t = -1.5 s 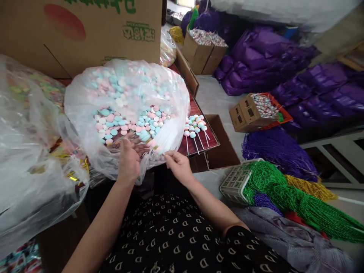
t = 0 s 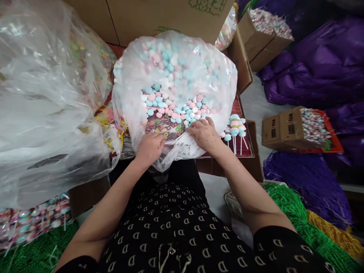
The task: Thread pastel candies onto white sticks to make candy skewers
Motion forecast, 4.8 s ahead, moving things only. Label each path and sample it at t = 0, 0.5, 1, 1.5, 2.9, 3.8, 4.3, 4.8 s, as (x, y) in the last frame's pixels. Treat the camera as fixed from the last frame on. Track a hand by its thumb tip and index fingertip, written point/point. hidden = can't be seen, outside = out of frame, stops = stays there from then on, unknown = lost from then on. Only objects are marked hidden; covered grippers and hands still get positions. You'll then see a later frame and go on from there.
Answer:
white stick: (189, 132) (185, 132) (185, 128) (174, 120) (175, 125) (174, 126) (175, 126) (178, 131)
blue and white round candy: hidden hidden hidden (152, 114) (161, 126) (165, 124) (162, 127) (160, 128)
left hand: (164, 140)/(167, 141) (160, 125)/(164, 126) unknown
right hand: (192, 131)/(185, 132) (187, 127)/(182, 131) (185, 129)/(179, 126) (171, 121)/(167, 125) (166, 126)/(165, 128) (166, 126)/(168, 125) (167, 126)/(163, 124) (173, 130)/(167, 131)

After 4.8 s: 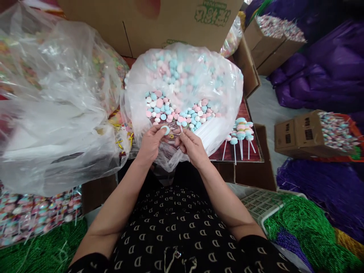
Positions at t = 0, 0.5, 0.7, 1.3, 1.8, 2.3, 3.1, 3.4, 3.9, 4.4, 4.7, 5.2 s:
white stick: (183, 133) (179, 149) (181, 149) (182, 154) (178, 149) (192, 141) (186, 147) (184, 148) (200, 141) (196, 141) (193, 142) (192, 143)
blue and white round candy: (166, 130) (168, 127) (169, 128) (171, 133) (166, 130) (190, 132) (182, 139) (180, 140) (198, 133) (194, 135) (191, 137) (190, 137)
left hand: (170, 128)/(167, 127) (170, 126)/(167, 124) (171, 129)/(168, 124) (172, 134)/(171, 130) (169, 133)/(169, 130) (170, 127)/(173, 127) (173, 124)/(172, 125) (173, 124)/(173, 124) (172, 132)/(175, 131) (169, 146)/(170, 147) (163, 151)/(164, 152) (168, 136)/(171, 136)
right hand: (178, 131)/(172, 133) (172, 143)/(167, 147) (173, 143)/(168, 147) (172, 143)/(168, 147) (172, 145)/(170, 151) (187, 135)/(184, 141) (181, 143)/(177, 149) (179, 144)/(175, 151) (196, 137)/(191, 142) (192, 140)/(188, 143) (190, 142)/(185, 146) (188, 142)/(184, 145)

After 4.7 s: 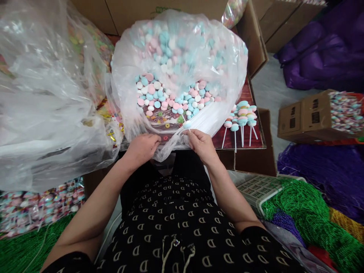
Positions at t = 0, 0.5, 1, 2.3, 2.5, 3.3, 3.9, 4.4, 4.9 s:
white stick: (190, 131) (189, 132) (185, 134) (179, 137) (182, 134) (183, 134) (178, 135) (180, 128) (181, 130)
blue and white round candy: (187, 125) (186, 125) (183, 128) (176, 132) (180, 128) (181, 128) (175, 129) (178, 122) (180, 124)
yellow ring candy: (167, 126) (167, 126) (168, 126) (173, 128) (177, 125) (178, 125) (172, 126) (176, 119) (178, 120)
small green candy: hidden hidden hidden hidden hidden hidden (166, 113) (175, 116) (176, 117)
left hand: (158, 142)/(161, 143) (163, 126)/(166, 125) (166, 126)/(167, 125) (168, 130)/(173, 130) (162, 121)/(168, 118) (161, 116)/(161, 115) (168, 114)/(164, 114) (161, 112)/(162, 113) (150, 110)/(151, 112)
right hand: (186, 131)/(182, 135) (184, 131)/(181, 135) (181, 134)/(178, 138) (175, 137)/(172, 144) (178, 133)/(175, 139) (179, 133)/(175, 138) (174, 134)/(170, 140) (175, 127)/(172, 134) (177, 129)/(174, 135)

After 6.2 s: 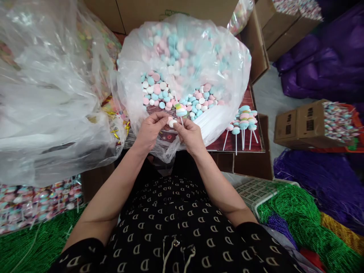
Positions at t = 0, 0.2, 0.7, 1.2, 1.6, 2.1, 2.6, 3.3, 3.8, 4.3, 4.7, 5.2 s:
white stick: (183, 121) (185, 121) (181, 134) (179, 139) (179, 140) (178, 138) (179, 132) (173, 137) (171, 133) (193, 126) (207, 127) (198, 133)
blue and white round candy: (181, 113) (184, 111) (179, 128) (177, 134) (177, 134) (176, 132) (177, 126) (171, 130) (168, 127) (193, 119) (207, 120) (196, 126)
yellow ring candy: (180, 109) (183, 108) (177, 124) (175, 130) (175, 131) (174, 129) (175, 122) (169, 127) (165, 124) (192, 115) (207, 117) (194, 123)
small green candy: (178, 106) (182, 105) (176, 121) (173, 129) (173, 129) (172, 126) (173, 121) (167, 124) (164, 122) (190, 113) (206, 114) (193, 122)
pink and white round candy: (172, 121) (173, 123) (164, 117) (165, 115) (166, 116) (166, 118) (170, 115) (167, 119) (161, 118) (189, 107) (206, 109) (192, 117)
left hand: (171, 117)/(168, 117) (174, 118)/(172, 119) (168, 116)/(164, 110) (166, 113)/(164, 109) (168, 114)/(166, 110) (166, 118)/(167, 115) (170, 116)/(170, 112) (166, 104)/(169, 114) (161, 108)/(166, 113) (164, 101)/(166, 101) (179, 117)/(181, 119) (181, 112)/(180, 116)
right hand: (172, 121)/(172, 124) (171, 118)/(174, 123) (177, 133)/(171, 136) (176, 139)/(170, 143) (176, 139)/(170, 143) (174, 137)/(168, 142) (172, 132)/(166, 137) (170, 137)/(166, 144) (168, 135)/(167, 139) (189, 125)/(184, 129) (204, 125)/(198, 129) (195, 132)/(189, 135)

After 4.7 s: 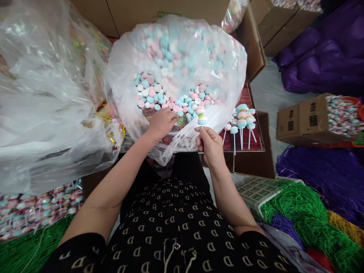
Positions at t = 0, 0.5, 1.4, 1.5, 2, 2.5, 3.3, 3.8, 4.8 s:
white stick: (202, 128) (194, 134) (195, 135) (196, 134) (200, 133) (193, 134) (181, 140) (176, 143) (185, 113)
blue and white round candy: (202, 121) (192, 128) (192, 129) (195, 128) (198, 126) (191, 128) (178, 135) (173, 137) (181, 107)
yellow ring candy: (202, 118) (189, 125) (191, 125) (192, 124) (196, 123) (189, 124) (176, 132) (172, 134) (178, 105)
small green candy: (201, 115) (188, 123) (190, 123) (191, 122) (195, 121) (188, 123) (174, 131) (171, 133) (176, 104)
pink and white round candy: (201, 110) (187, 119) (188, 119) (190, 118) (194, 116) (187, 119) (172, 125) (170, 127) (173, 101)
left hand: (175, 119)/(177, 121) (177, 114)/(176, 118) (165, 124)/(165, 125) (165, 133)/(165, 135) (163, 122)/(165, 122) (158, 116)/(161, 117) (167, 118)/(165, 113) (174, 122)/(179, 122) (162, 110)/(161, 106)
right hand: (199, 126)/(194, 131) (191, 134)/(185, 137) (192, 135)/(185, 137) (193, 135)/(186, 136) (196, 133)/(191, 135) (190, 135)/(184, 138) (178, 141)/(172, 144) (173, 142)/(169, 147) (179, 111)/(179, 120)

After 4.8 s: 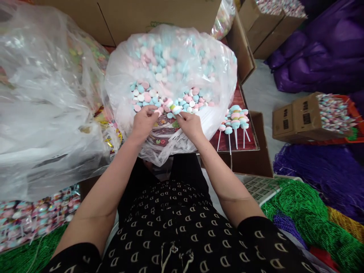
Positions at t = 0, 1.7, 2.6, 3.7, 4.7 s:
white stick: (180, 115) hidden (179, 143) (177, 145) (184, 144)
blue and white round candy: (177, 110) hidden (175, 138) (174, 140) (182, 139)
yellow ring candy: (173, 108) hidden (172, 135) (172, 136) (179, 137)
small green candy: (172, 107) hidden (171, 134) (170, 135) (178, 136)
pink and white round candy: (168, 105) hidden (169, 130) (168, 131) (177, 132)
blue and white round candy: (157, 112) (160, 122) (164, 123) (164, 123) hidden
left hand: (158, 114)/(158, 110) (165, 121)/(162, 117) (163, 125)/(166, 120) (163, 125)/(166, 119) (152, 124)/(159, 120)

